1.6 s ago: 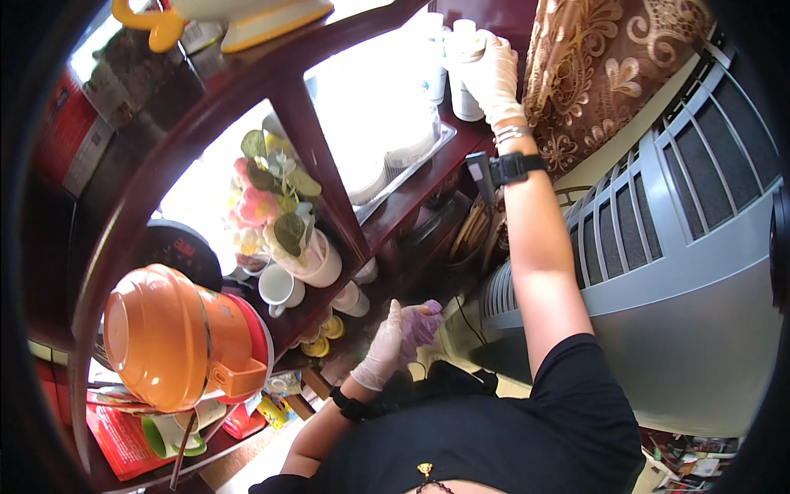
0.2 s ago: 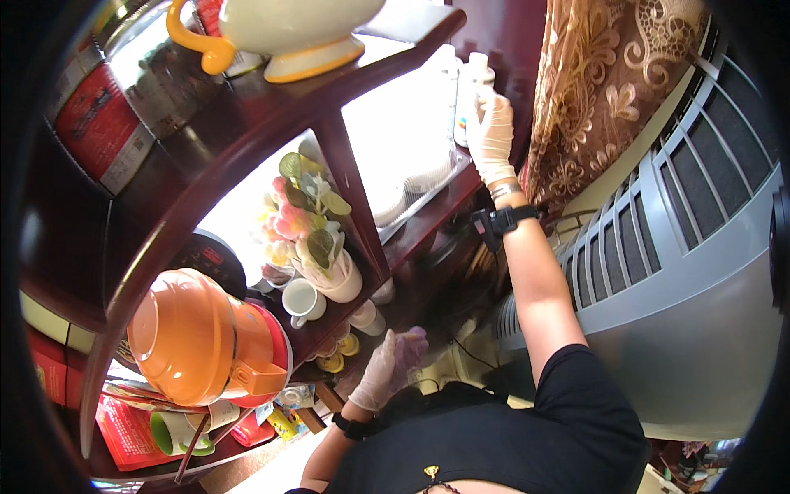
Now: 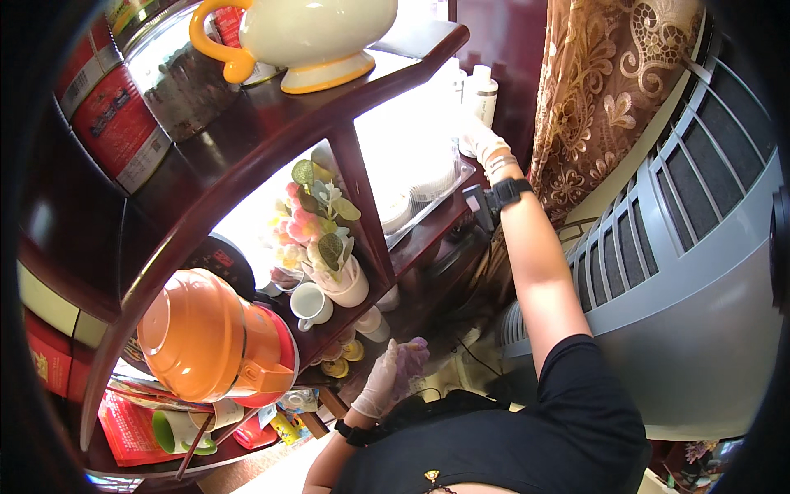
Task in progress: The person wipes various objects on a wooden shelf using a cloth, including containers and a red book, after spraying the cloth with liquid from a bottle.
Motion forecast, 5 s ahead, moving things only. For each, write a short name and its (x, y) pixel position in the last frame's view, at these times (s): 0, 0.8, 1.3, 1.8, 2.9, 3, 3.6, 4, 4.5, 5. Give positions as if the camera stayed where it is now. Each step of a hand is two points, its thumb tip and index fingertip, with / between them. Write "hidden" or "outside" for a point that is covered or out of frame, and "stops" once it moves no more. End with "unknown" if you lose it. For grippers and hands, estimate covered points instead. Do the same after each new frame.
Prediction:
purple cloth: (412, 359) (433, 310) (476, 320) (434, 360) (465, 332) (468, 357) (440, 305) (488, 345) (478, 329) (454, 310)
white bottle with blue logo and silver band: (373, 326) (373, 326) (373, 326) (373, 326) hidden hidden (477, 360) (472, 378) (472, 362) (469, 360)
left hand: (394, 337)/(422, 344) (417, 311)/(429, 294) (486, 334)/(481, 318) (442, 340)/(445, 342) (458, 372)/(465, 329) (468, 370)/(475, 343) (435, 263)/(451, 274) (500, 336)/(499, 339) (482, 292)/(481, 303) (453, 274)/(472, 291)
right hand: (443, 121)/(437, 120) (412, 290)/(450, 235) (448, 318)/(488, 281) (435, 299)/(421, 300) (427, 372)/(426, 334) (430, 382)/(426, 353) (459, 374)/(470, 333) (449, 388)/(462, 341) (458, 364)/(480, 327) (452, 378)/(454, 330)

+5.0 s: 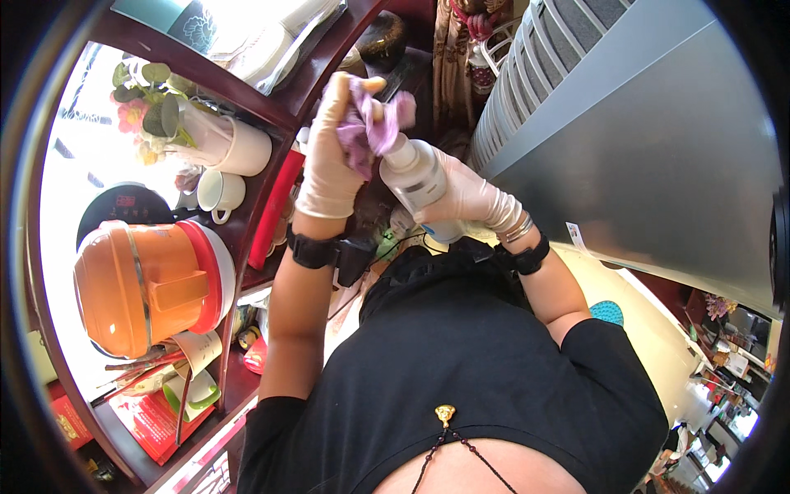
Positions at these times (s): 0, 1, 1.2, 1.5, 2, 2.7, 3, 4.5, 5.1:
purple cloth: (373, 123) (402, 155) (345, 137) (411, 92) (436, 137) (409, 163) (422, 145) (427, 212) (388, 73)
white bottle with blue logo and silver band: (418, 183) (420, 176) (422, 147) (410, 169) (439, 116) (415, 209) (430, 189) (450, 102) (395, 139)
left hand: (353, 80)/(389, 94) (413, 177)/(416, 145) (321, 128)/(345, 121) (382, 89)/(402, 80) (415, 128)/(425, 115) (420, 120)/(426, 129) (407, 101)/(418, 118) (406, 217)/(417, 195) (388, 90)/(398, 62)
right hand: (414, 214)/(397, 154) (397, 188)/(392, 126) (413, 185)/(403, 114) (408, 205)/(387, 144) (421, 128)/(417, 105) (419, 222)/(386, 181) (410, 198)/(399, 147) (510, 46)/(438, 57) (438, 73)/(399, 71)

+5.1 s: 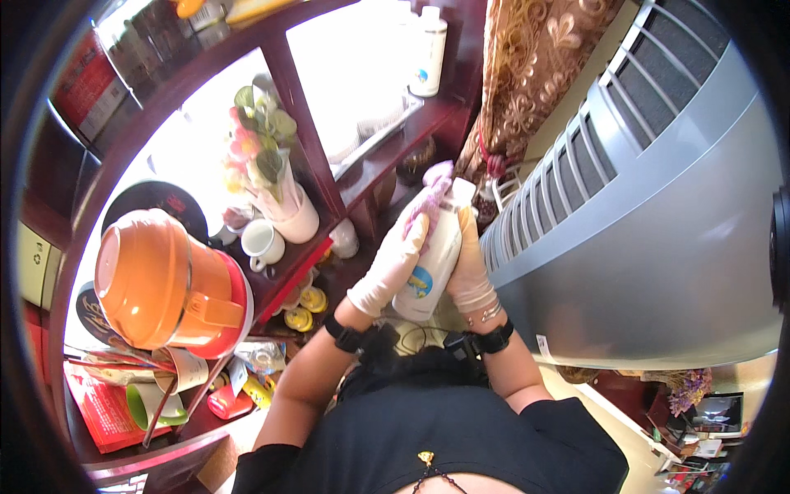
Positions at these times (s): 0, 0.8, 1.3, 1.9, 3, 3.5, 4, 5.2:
purple cloth: (431, 198) (410, 293) (403, 300) (399, 301) (397, 298) (400, 296) (395, 299) (416, 300)
white bottle with blue logo and silver band: (433, 253) (459, 70) (462, 58) (446, 66) (387, 50) (388, 47) (388, 47) hidden
left hand: (430, 212)/(438, 189) (406, 273)/(421, 287) (400, 284)/(410, 297) (399, 286)/(407, 300) (395, 289)/(399, 301) (400, 287)/(404, 298) (397, 291)/(404, 296) (362, 245)/(335, 235)
right hand: (464, 206)/(434, 196) (439, 52)/(473, 39) (444, 44)/(474, 38) (429, 85)/(455, 62) (390, 77)/(400, 75) (416, 88)/(393, 77) (414, 75)/(405, 78) (424, 272)/(415, 271)

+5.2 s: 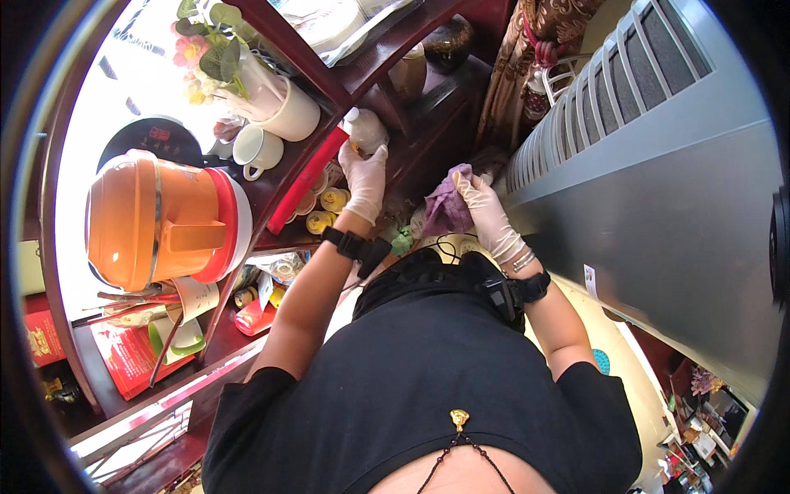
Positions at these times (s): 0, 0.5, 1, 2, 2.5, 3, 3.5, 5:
purple cloth: (448, 204) (473, 194) (473, 188) (472, 157) (465, 192) (439, 208) (442, 201) (391, 201)
squat white plastic bottle: (365, 130) (361, 130) (360, 160) (430, 180) (427, 197) (397, 195) (365, 182) (346, 175)
left hand: (388, 142)/(358, 133) (374, 116)/(348, 123) (362, 160)/(347, 149) (376, 164)/(394, 154) (428, 198)/(408, 172) (399, 188)/(378, 176) (366, 160)/(339, 158) (372, 198)/(361, 182)
right hand: (457, 172)/(448, 170) (509, 172)/(483, 165) (477, 174)/(458, 167) (473, 162)/(462, 135) (465, 168)/(453, 172) (440, 186)/(432, 187) (440, 172)/(430, 176) (365, 154)/(377, 156)

